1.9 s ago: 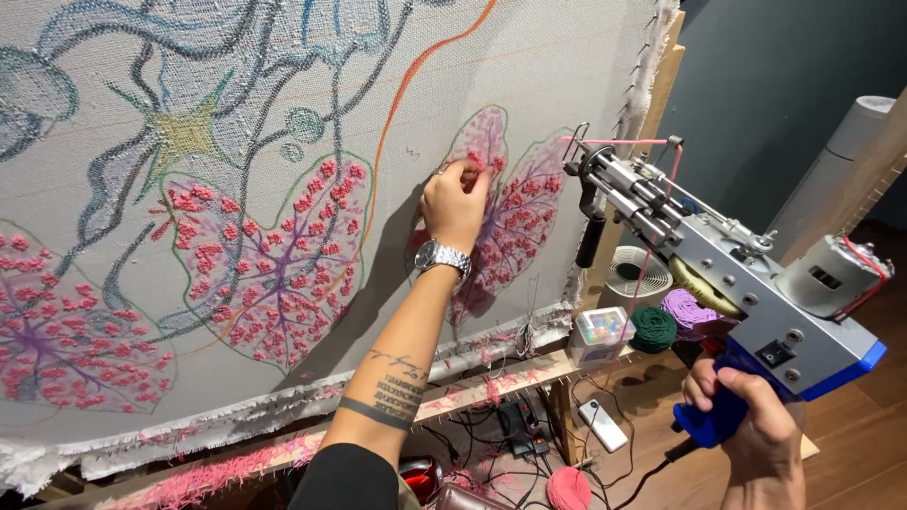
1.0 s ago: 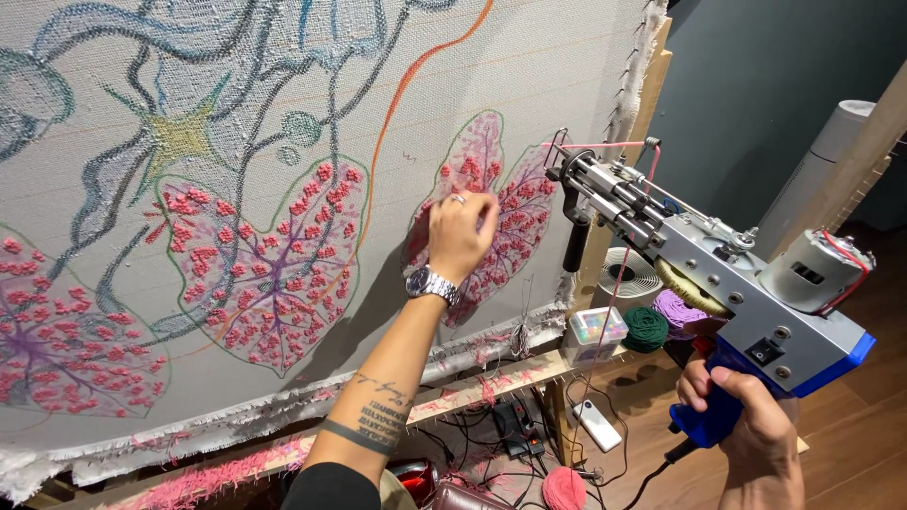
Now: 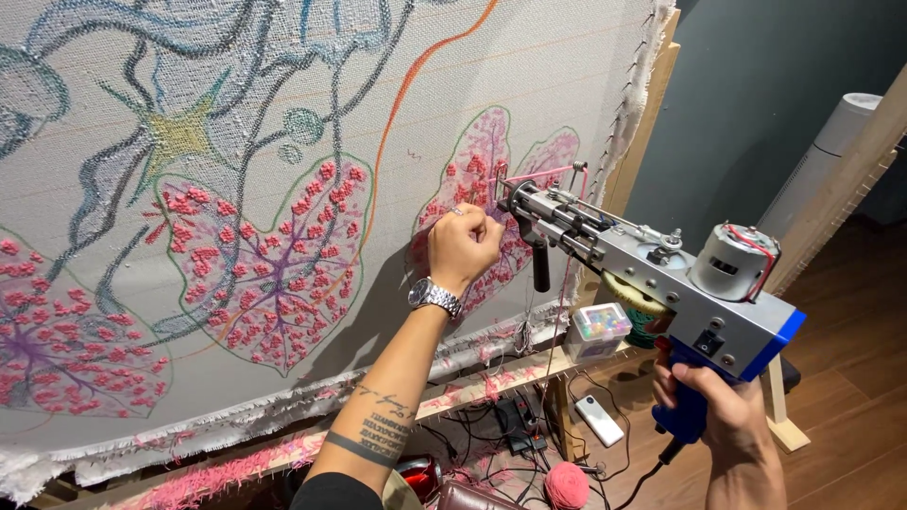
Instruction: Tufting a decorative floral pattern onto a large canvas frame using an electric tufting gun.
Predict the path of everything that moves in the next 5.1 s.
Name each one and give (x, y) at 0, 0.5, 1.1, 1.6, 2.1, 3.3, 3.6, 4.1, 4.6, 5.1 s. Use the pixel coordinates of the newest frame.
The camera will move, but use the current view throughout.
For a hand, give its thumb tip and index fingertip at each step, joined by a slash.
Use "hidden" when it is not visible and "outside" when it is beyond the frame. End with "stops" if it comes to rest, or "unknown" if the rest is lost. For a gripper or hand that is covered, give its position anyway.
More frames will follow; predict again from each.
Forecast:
silver and blue electric tufting gun: (666, 283) (651, 275) (612, 249) (606, 240) (635, 242) (646, 248) (600, 246) (611, 247) (664, 254) (717, 259)
left hand: (494, 221)/(481, 236) (534, 254)/(527, 242) (543, 242)/(538, 242) (536, 229)/(539, 228) (550, 239)/(555, 231) (566, 259)/(564, 262) (542, 237)/(539, 234) (548, 234)/(542, 231) (565, 247)/(574, 243) (563, 231)/(567, 231)
right hand: (684, 370)/(675, 340) (665, 349)/(659, 328) (613, 316)/(612, 305) (604, 308)/(601, 301) (645, 315)/(639, 296) (659, 323)/(649, 304) (603, 313)/(605, 307) (614, 311)/(613, 307) (682, 334)/(674, 316) (725, 352)/(695, 338)

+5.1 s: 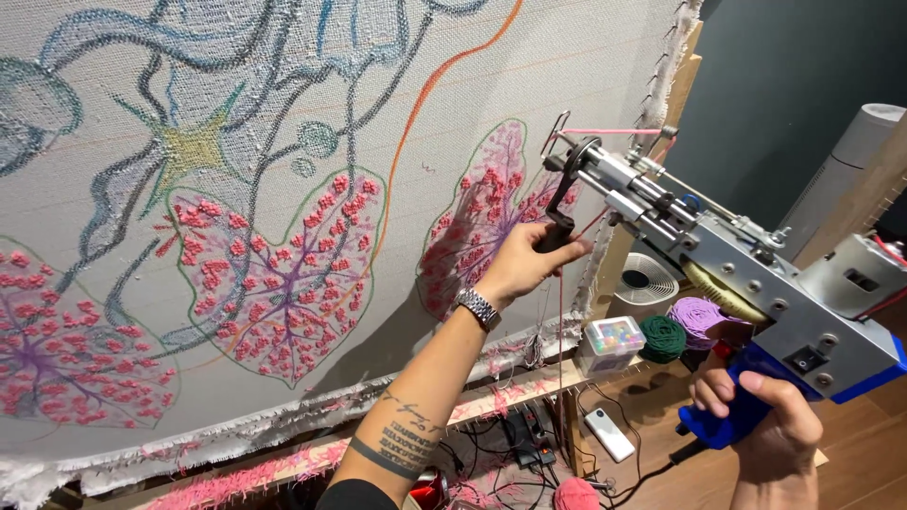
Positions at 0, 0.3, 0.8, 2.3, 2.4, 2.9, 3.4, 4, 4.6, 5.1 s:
silver and blue electric tufting gun: (751, 280) (773, 295) (775, 297) (767, 308) (769, 309) (746, 308) (707, 312) (678, 295) (632, 267) (627, 260)
left hand: (584, 247)/(587, 246) (516, 196)/(489, 191) (508, 206)/(506, 207) (504, 185)/(492, 188) (503, 187)/(498, 188) (522, 204)/(504, 201) (527, 255)/(528, 274) (560, 280)/(567, 272) (555, 253)/(554, 249) (555, 252)/(548, 245)
right hand: (758, 380)/(724, 363) (775, 393)/(739, 357) (776, 400)/(738, 368) (773, 410)/(736, 384) (775, 411)/(735, 381) (757, 412)/(736, 422) (724, 398)/(709, 358) (700, 376)/(682, 348) (642, 342)/(640, 321) (637, 335)/(637, 323)

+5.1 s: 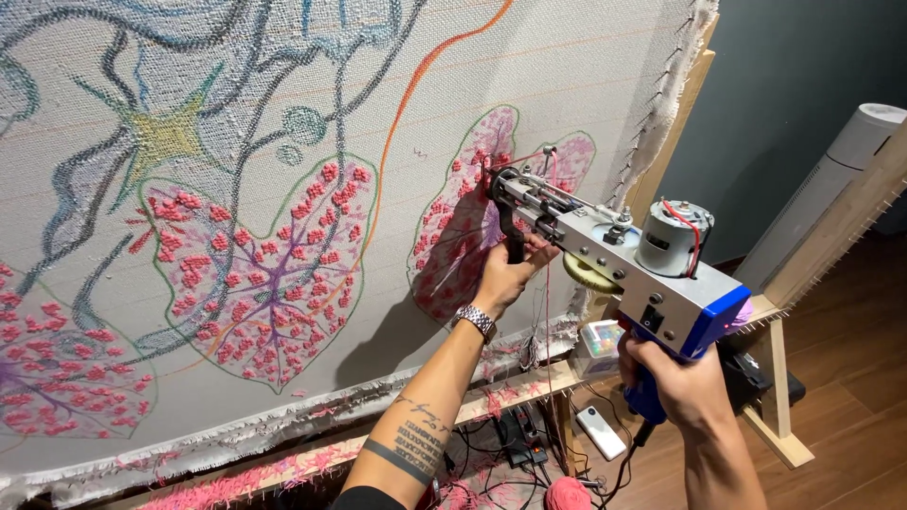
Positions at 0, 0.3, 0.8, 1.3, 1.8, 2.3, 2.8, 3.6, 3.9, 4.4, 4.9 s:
silver and blue electric tufting gun: (624, 265) (628, 264) (634, 264) (639, 256) (697, 277) (754, 311) (503, 332) (499, 358) (501, 365) (553, 326) (715, 299)
left hand: (549, 255)/(541, 248) (541, 255)/(533, 250) (542, 255)/(528, 254) (540, 259)/(536, 251) (581, 265)/(594, 270) (578, 294)/(601, 290) (411, 382)/(421, 370) (409, 405)/(422, 400) (410, 408)/(421, 400) (441, 364)/(453, 352) (551, 320)/(562, 315)
right hand: (635, 345)/(635, 333) (636, 343)/(626, 328) (645, 342)/(636, 323) (643, 339)/(634, 319) (729, 372)/(720, 347) (829, 399)/(755, 360) (535, 215)/(529, 215) (510, 230)/(530, 244) (514, 233)/(517, 233) (646, 390)/(606, 359) (752, 370)/(726, 356)

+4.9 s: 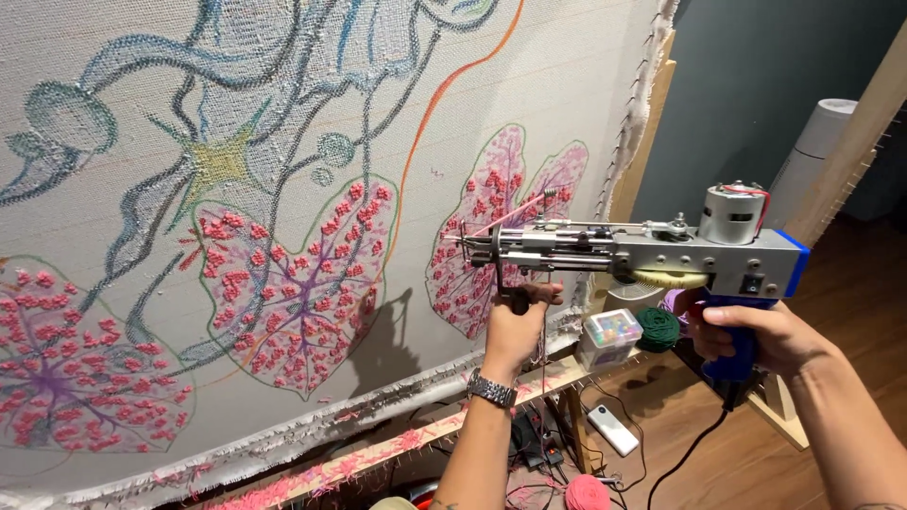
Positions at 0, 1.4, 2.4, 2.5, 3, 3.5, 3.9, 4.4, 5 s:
silver and blue electric tufting gun: (680, 262) (723, 218) (689, 212) (679, 207) (643, 210) (639, 212) (642, 210) (642, 202) (678, 205)
left hand: (546, 296)/(555, 291) (579, 238)/(584, 233) (568, 227)/(570, 229) (563, 219)/(565, 221) (561, 211)/(559, 207) (558, 210)/(555, 208) (556, 213)/(555, 212) (552, 202)/(554, 200) (571, 210)/(580, 206)
right hand: (715, 317)/(695, 312) (742, 290)/(736, 286) (708, 279)/(707, 276) (697, 276)/(693, 270) (653, 274)/(648, 264) (643, 275)/(639, 264) (646, 272)/(641, 266) (643, 262)/(637, 255) (692, 275)/(694, 269)

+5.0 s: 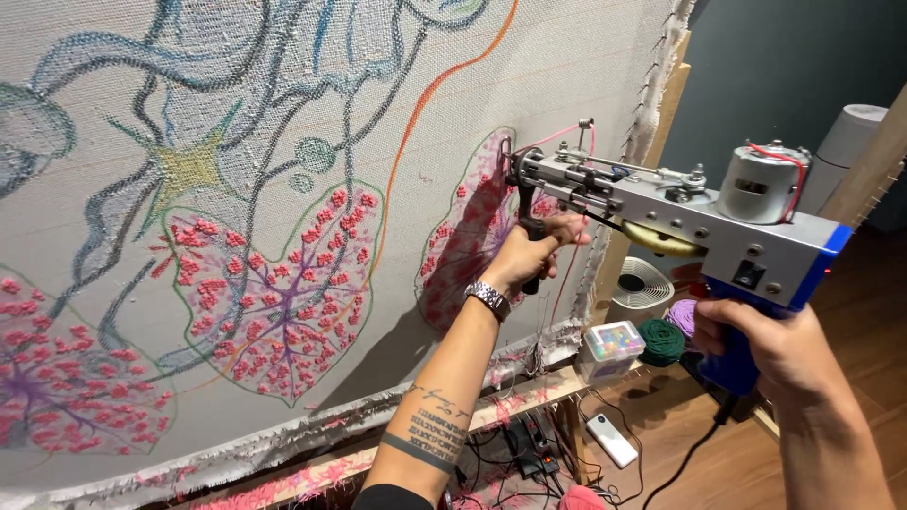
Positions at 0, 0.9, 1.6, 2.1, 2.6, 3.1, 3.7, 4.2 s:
silver and blue electric tufting gun: (692, 227) (716, 236) (690, 236) (747, 266) (733, 265) (719, 257) (728, 253) (712, 239)
left hand: (573, 228)/(584, 223) (585, 265)/(588, 272) (567, 254)/(569, 248) (494, 178)/(490, 172) (558, 262)/(562, 252) (588, 254)/(595, 256) (591, 248)/(599, 264) (588, 252)/(582, 266)
right hand: (706, 308)/(708, 300) (740, 323)/(744, 322) (708, 323)/(712, 319) (766, 350)/(768, 348) (753, 346)/(746, 340) (747, 339)/(738, 329) (755, 339)/(748, 328) (735, 319)/(736, 319)

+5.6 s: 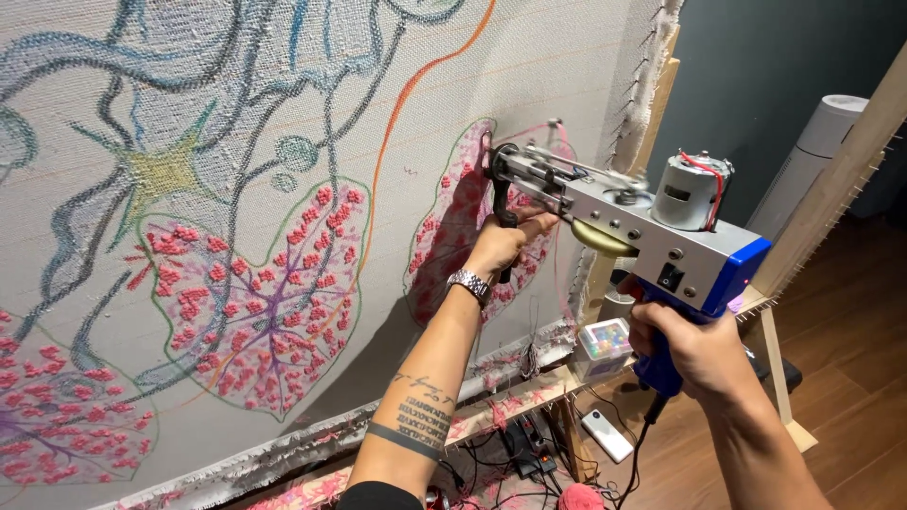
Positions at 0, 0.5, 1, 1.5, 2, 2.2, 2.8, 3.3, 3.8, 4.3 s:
silver and blue electric tufting gun: (635, 227) (679, 235) (735, 243) (697, 241) (658, 234) (642, 238) (642, 224) (720, 253) (745, 271) (728, 271)
left hand: (550, 219)/(552, 213) (575, 231)/(585, 228) (604, 255)/(610, 259) (591, 262)/(584, 266) (570, 241)/(567, 237) (562, 238)/(559, 238) (554, 223)/(557, 221) (584, 262)/(600, 257) (496, 178)/(483, 162) (507, 206)/(502, 207)
right hand: (639, 308)/(628, 294) (697, 323)/(696, 309) (765, 338)/(756, 324) (726, 331)/(724, 327) (676, 315)/(666, 304) (656, 316)/(641, 301) (649, 301)/(635, 288) (746, 341)/(740, 326) (757, 360)/(752, 349) (749, 363)/(736, 333)

